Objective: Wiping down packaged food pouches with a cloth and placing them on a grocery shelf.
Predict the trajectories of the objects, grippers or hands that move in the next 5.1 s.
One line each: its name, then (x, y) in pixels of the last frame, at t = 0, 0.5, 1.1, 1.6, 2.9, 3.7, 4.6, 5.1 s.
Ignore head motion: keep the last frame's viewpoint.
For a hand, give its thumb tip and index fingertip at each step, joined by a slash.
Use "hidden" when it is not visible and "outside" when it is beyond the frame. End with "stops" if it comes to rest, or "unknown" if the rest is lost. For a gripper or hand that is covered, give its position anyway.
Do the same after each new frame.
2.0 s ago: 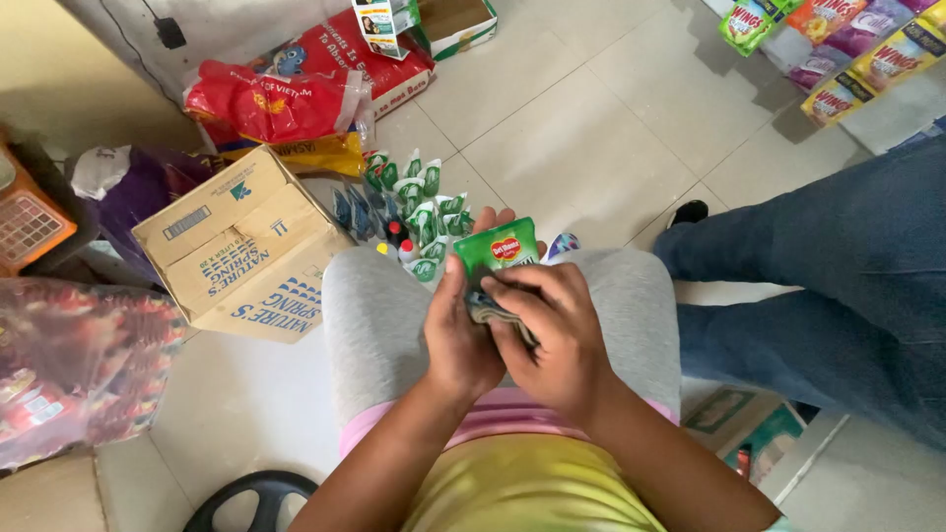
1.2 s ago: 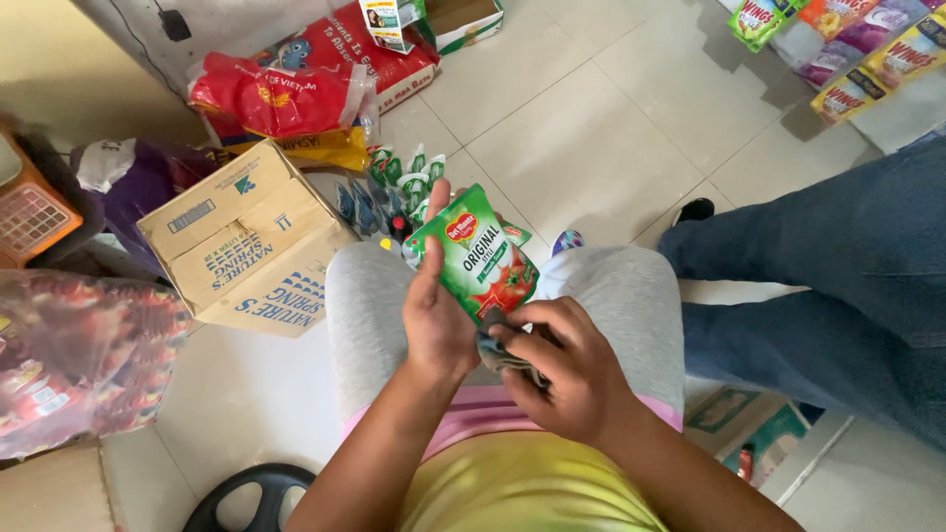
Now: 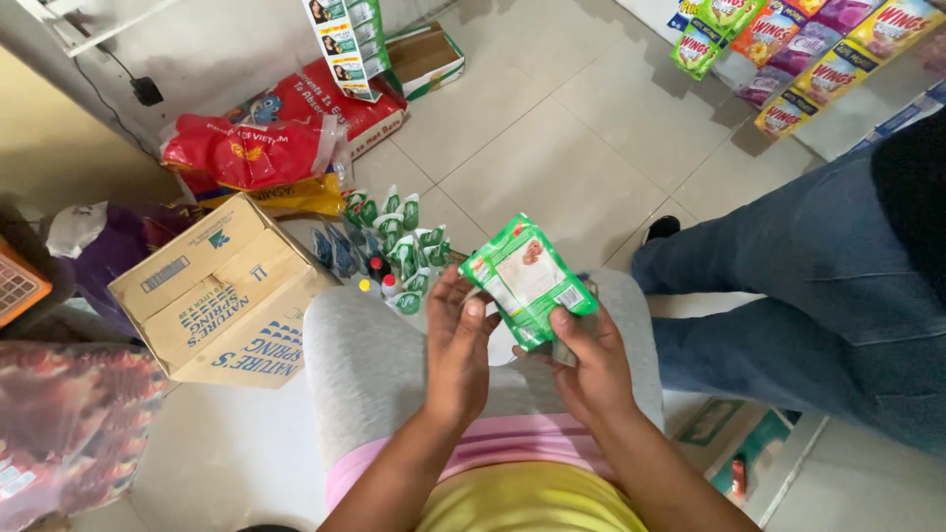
green Del Monte tomato sauce pouch: (528, 281) (489, 307) (491, 306) (472, 286) (518, 390) (499, 354) (512, 403) (517, 392)
folded blue-green cloth: (559, 340) (538, 338) (539, 366) (500, 324) (499, 334) (524, 318) (500, 348) (506, 333)
left hand: (471, 304)/(459, 267) (490, 306)/(500, 290) (488, 294)/(502, 278) (483, 312)/(488, 262) (525, 355)/(529, 323) (487, 356)/(506, 311) (501, 390)/(518, 361) (503, 379)/(522, 354)
right hand: (561, 313)/(553, 287) (530, 328)/(522, 313) (531, 332)/(519, 331) (513, 358)/(508, 297) (543, 346)/(502, 318) (562, 331)/(524, 310) (536, 353)/(503, 336) (541, 339)/(510, 327)

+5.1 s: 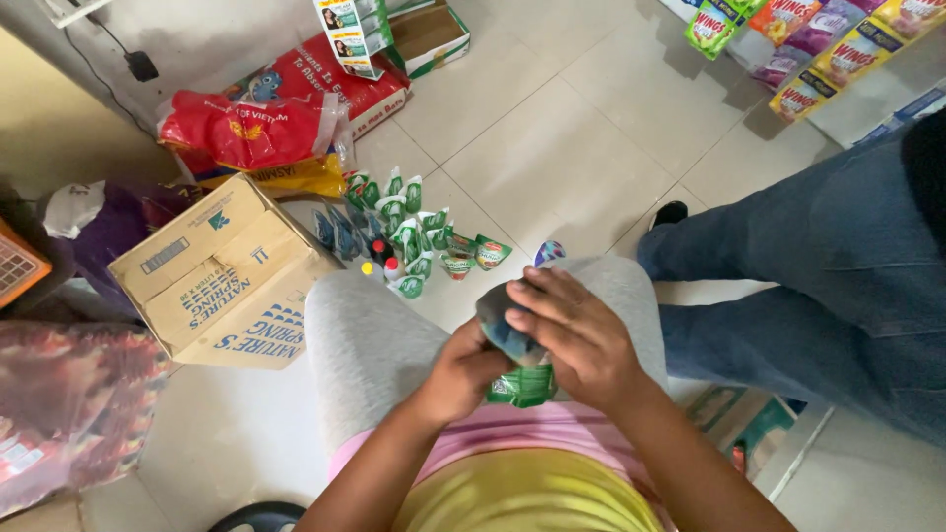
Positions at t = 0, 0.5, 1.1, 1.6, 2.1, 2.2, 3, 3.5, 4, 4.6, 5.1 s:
green Del Monte tomato sauce pouch: (519, 380) (522, 383) (489, 285) (490, 282) (508, 300) (510, 305) (471, 285) (492, 302) (493, 342) (516, 364) (399, 279)
folded blue-green cloth: (510, 321) (514, 325) (478, 349) (480, 345) (496, 367) (500, 372) (507, 335) (500, 318) (514, 326) (521, 315) (608, 277)
left hand: (505, 367)/(525, 341) (511, 372)/(528, 314) (443, 274)/(500, 269) (444, 276)/(499, 276) (440, 280)/(511, 260) (431, 289)/(514, 266) (396, 253)/(475, 223) (419, 263)/(501, 238) (436, 291)/(499, 272) (470, 293)/(529, 280) (308, 252)/(382, 210)
right hand: (545, 327)/(514, 315) (540, 326)/(516, 313) (516, 360)/(484, 334) (523, 353)/(486, 332) (526, 386)/(480, 374) (530, 385)/(486, 374) (547, 350)/(507, 340) (529, 337)/(499, 318) (528, 346)/(504, 325) (537, 335)/(518, 311) (614, 298)/(605, 271)

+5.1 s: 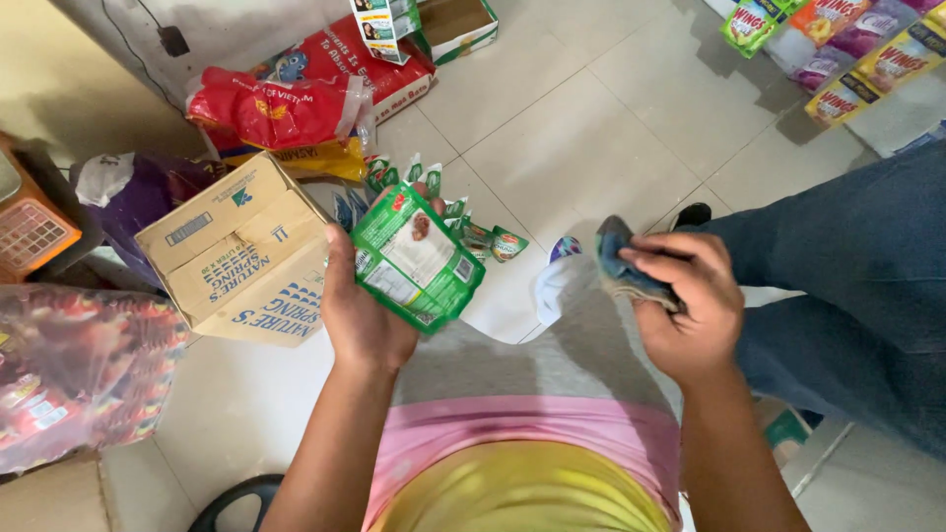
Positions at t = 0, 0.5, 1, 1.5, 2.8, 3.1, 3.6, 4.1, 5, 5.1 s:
green Del Monte tomato sauce pouch: (417, 259) (518, 280) (501, 306) (494, 291) (525, 289) (516, 302) (530, 284) (544, 246) (534, 305) (543, 323)
folded blue-green cloth: (630, 266) (508, 312) (529, 338) (583, 311) (578, 336) (565, 340) (562, 329) (564, 307) (555, 340) (555, 351)
left hand: (327, 227)/(402, 188) (467, 268)/(517, 263) (461, 267)/(513, 260) (462, 251)/(499, 240) (463, 233)/(532, 259) (504, 265)/(536, 288) (493, 267)/(510, 259) (490, 247)/(510, 239) (492, 276)/(495, 268) (500, 287)/(500, 286)
right hand: (635, 288)/(627, 260) (509, 329)/(497, 304) (526, 359)/(517, 311) (579, 328)/(560, 291) (585, 304)/(582, 294) (570, 306)/(567, 297) (577, 295)/(567, 284) (578, 263)/(567, 244) (568, 292)/(558, 282) (564, 296)/(556, 295)

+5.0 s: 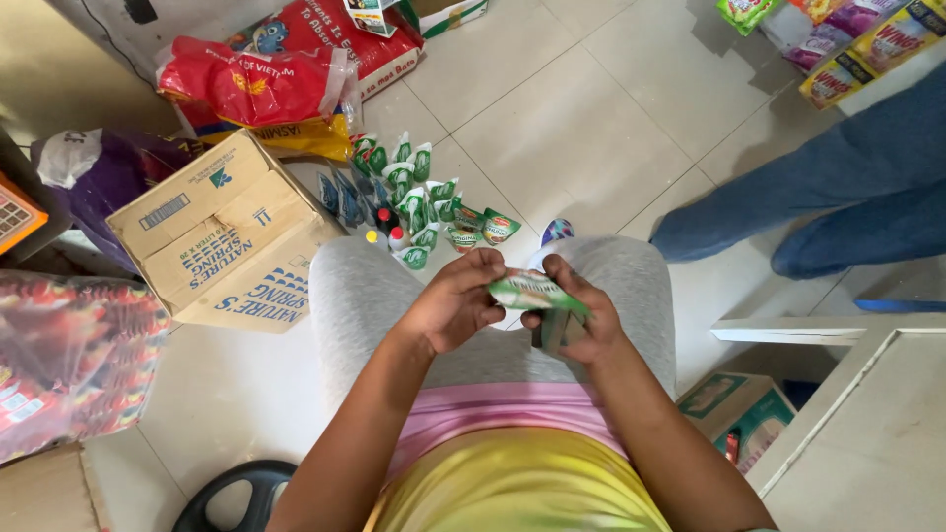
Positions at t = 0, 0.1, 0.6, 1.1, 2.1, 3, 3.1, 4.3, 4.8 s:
green Del Monte tomato sauce pouch: (534, 293) (543, 311) (515, 283) (537, 151) outside outside outside outside outside
folded blue-green cloth: (556, 328) (557, 340) (561, 246) (588, 142) outside outside outside outside outside
left hand: (490, 263)/(492, 254) (498, 275)/(498, 273) (497, 228)/(494, 233) (536, 116)/(534, 123) outside outside outside outside outside
right hand: (570, 279)/(559, 269) (565, 283)/(557, 282) (538, 243)/(547, 234) (571, 135)/(580, 138) outside outside outside outside outside

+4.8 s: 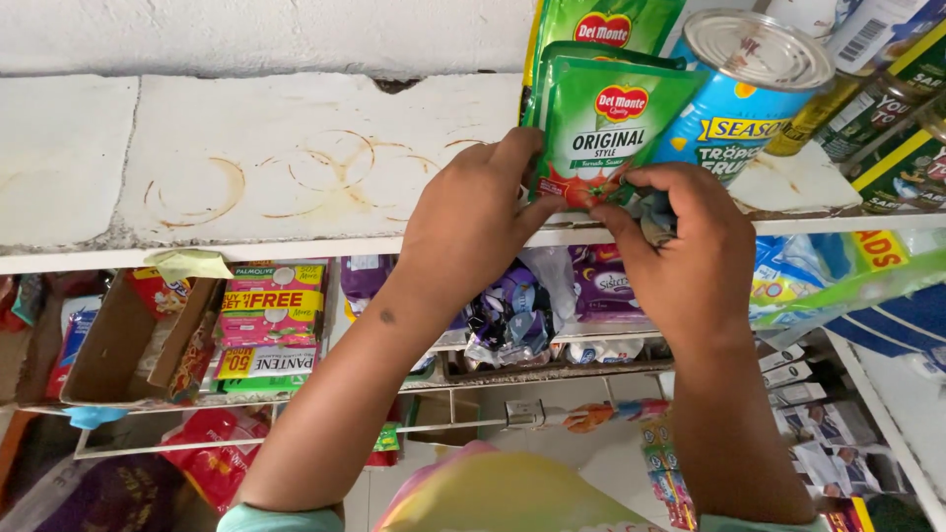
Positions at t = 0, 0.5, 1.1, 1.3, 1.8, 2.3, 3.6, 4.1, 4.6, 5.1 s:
green Del Monte tomato sauce pouch: (609, 136) (610, 135) (621, 156) (621, 156) (621, 156) hidden hidden hidden hidden hidden
folded blue-green cloth: (653, 216) (664, 215) (686, 267) (589, 336) (393, 470) outside outside outside outside outside
left hand: (556, 208)/(532, 142) (547, 188)/(533, 163) (544, 216)/(525, 170) (550, 355)/(533, 301) (378, 462)/(370, 441) outside outside outside outside outside
right hand: (598, 209)/(637, 178) (625, 204)/(651, 183) (632, 244)/(665, 227) (567, 328)/(575, 295) (402, 446)/(390, 421) outside outside outside outside outside

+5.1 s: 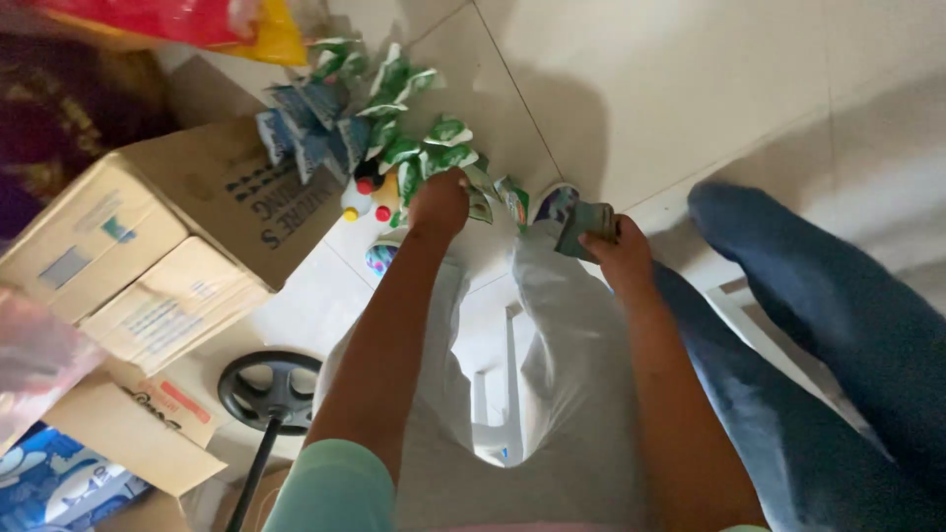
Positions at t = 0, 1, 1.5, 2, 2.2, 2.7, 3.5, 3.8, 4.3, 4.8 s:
folded blue-green cloth: (587, 231) (504, 496) outside outside outside outside outside outside outside outside
green Del Monte pineapple chunks pouch: hidden (456, 436) outside outside outside outside outside outside outside outside
left hand: (463, 195)/(466, 185) (450, 436)/(441, 421) outside outside outside outside outside outside outside outside
right hand: (585, 234)/(595, 223) (517, 506)/(524, 501) outside outside outside outside outside outside outside outside

